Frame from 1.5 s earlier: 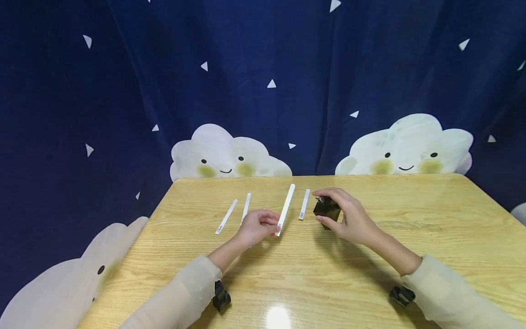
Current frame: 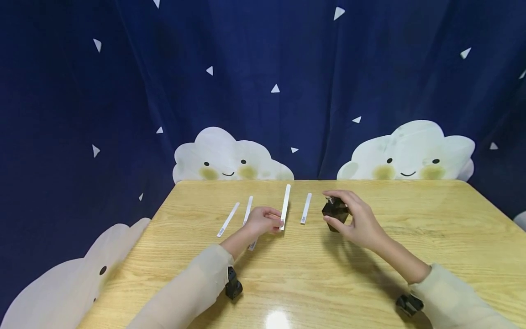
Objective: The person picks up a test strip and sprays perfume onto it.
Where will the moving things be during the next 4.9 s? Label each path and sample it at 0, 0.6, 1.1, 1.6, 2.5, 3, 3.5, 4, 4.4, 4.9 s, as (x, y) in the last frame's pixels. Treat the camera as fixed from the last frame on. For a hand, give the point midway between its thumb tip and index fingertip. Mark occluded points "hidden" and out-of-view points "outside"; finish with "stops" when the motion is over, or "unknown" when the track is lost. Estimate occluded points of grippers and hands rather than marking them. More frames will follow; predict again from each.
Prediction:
black perfume bottle: (335, 213) (341, 213) (350, 214) (353, 214) (369, 217) (372, 218) (375, 220) (374, 220) (363, 219) (347, 214)
white paper test strip: (285, 207) (278, 208) (276, 209) (272, 202) stops
white paper test strip: (307, 208) (307, 208) (307, 208) (307, 208) (306, 207) (321, 219) (325, 224) (325, 221) (317, 218) (306, 208)
left hand: (285, 220) (279, 219) (276, 219) (291, 219) (308, 220) (306, 223) (308, 225) (310, 226) (308, 225) (298, 221)
right hand: (327, 206) (333, 207) (342, 207) (345, 208) (361, 210) (364, 211) (367, 213) (366, 213) (355, 211) (339, 208)

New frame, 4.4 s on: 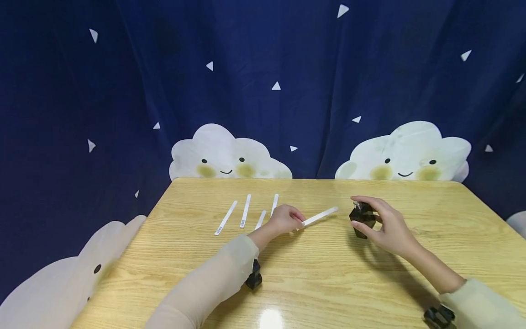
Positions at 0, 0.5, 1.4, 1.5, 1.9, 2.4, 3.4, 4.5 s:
black perfume bottle: (362, 218) (347, 214) (335, 213) (336, 213) (338, 213) (340, 213) (348, 212) (350, 211)
white paper test strip: (317, 218) (306, 208) (299, 202) (300, 203) (300, 202) (301, 204) (294, 218) (295, 222)
left hand: (307, 224) (297, 220) (293, 217) (294, 217) (294, 217) (295, 218) (295, 228) (292, 233)
right hand: (355, 211) (339, 208) (327, 208) (327, 209) (329, 209) (332, 208) (341, 206) (346, 206)

